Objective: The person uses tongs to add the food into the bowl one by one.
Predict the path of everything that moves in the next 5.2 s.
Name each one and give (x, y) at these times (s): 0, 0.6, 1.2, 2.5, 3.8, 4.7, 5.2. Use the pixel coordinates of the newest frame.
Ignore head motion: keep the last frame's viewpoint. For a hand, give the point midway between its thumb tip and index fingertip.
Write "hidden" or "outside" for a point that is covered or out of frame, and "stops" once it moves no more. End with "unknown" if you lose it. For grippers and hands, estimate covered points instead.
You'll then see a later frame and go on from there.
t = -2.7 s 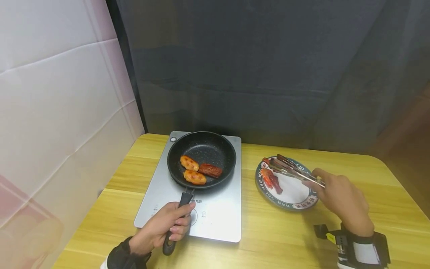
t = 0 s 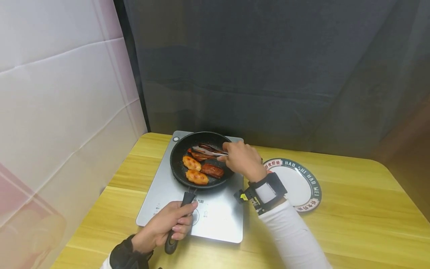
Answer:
metal tongs: (214, 151) (214, 151) (228, 151) (285, 163) (299, 184) (299, 187) (302, 187)
right hand: (228, 156) (227, 157) (243, 158) (301, 174) (314, 193) (315, 196) (317, 196)

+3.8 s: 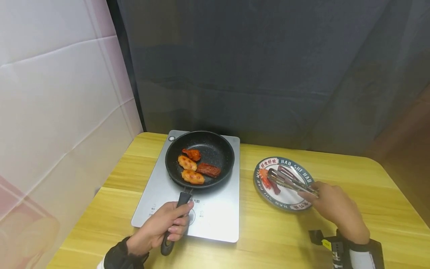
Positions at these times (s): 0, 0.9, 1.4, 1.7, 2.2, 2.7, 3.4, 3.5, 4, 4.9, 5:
dark red meat piece: (274, 185) (276, 185) (279, 185) (280, 185) (278, 181) (276, 179) (276, 178) (278, 178) (278, 176) stops

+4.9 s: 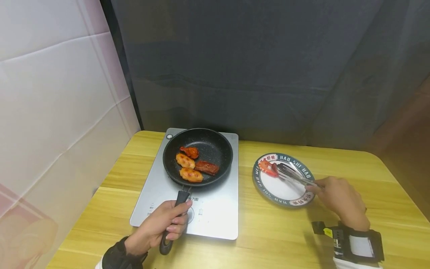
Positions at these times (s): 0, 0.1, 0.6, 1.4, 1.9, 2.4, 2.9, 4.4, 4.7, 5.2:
metal tongs: (296, 176) (296, 175) (298, 172) (275, 162) (243, 155) (232, 154) (228, 154) (227, 153) (232, 150) (259, 152)
dark red meat piece: (277, 170) (278, 170) (277, 164) (250, 153) (220, 150) (212, 155) (211, 156) stops
right hand: (314, 187) (314, 186) (315, 182) (292, 171) (262, 164) (249, 164) (243, 160) (246, 165) (251, 159) (277, 163)

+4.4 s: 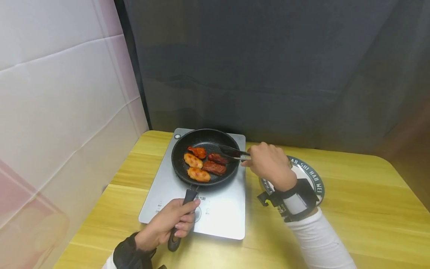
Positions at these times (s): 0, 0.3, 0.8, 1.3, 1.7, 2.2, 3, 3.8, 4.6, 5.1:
metal tongs: (235, 153) (239, 150) (267, 153) (296, 166) (297, 171) (296, 175) (297, 177) (297, 177) (296, 170) (264, 156)
orange crab claw: (275, 171) (275, 171) (275, 171) (275, 171) (275, 171) (274, 168) (274, 168) (275, 169) (270, 158) (238, 148)
right hand: (254, 166) (258, 160) (285, 164) (310, 175) (310, 180) (311, 185) (311, 187) (313, 187) (310, 179) (282, 166)

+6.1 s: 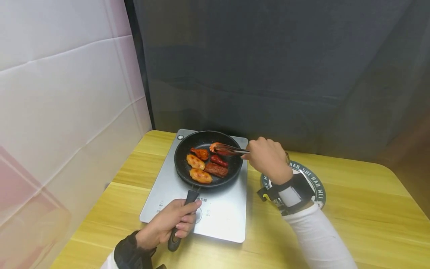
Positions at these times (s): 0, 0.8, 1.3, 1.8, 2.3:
metal tongs: (233, 150) (235, 149) (258, 149) (297, 174) (315, 193)
right hand: (252, 157) (253, 158) (280, 162) (316, 188) (333, 207)

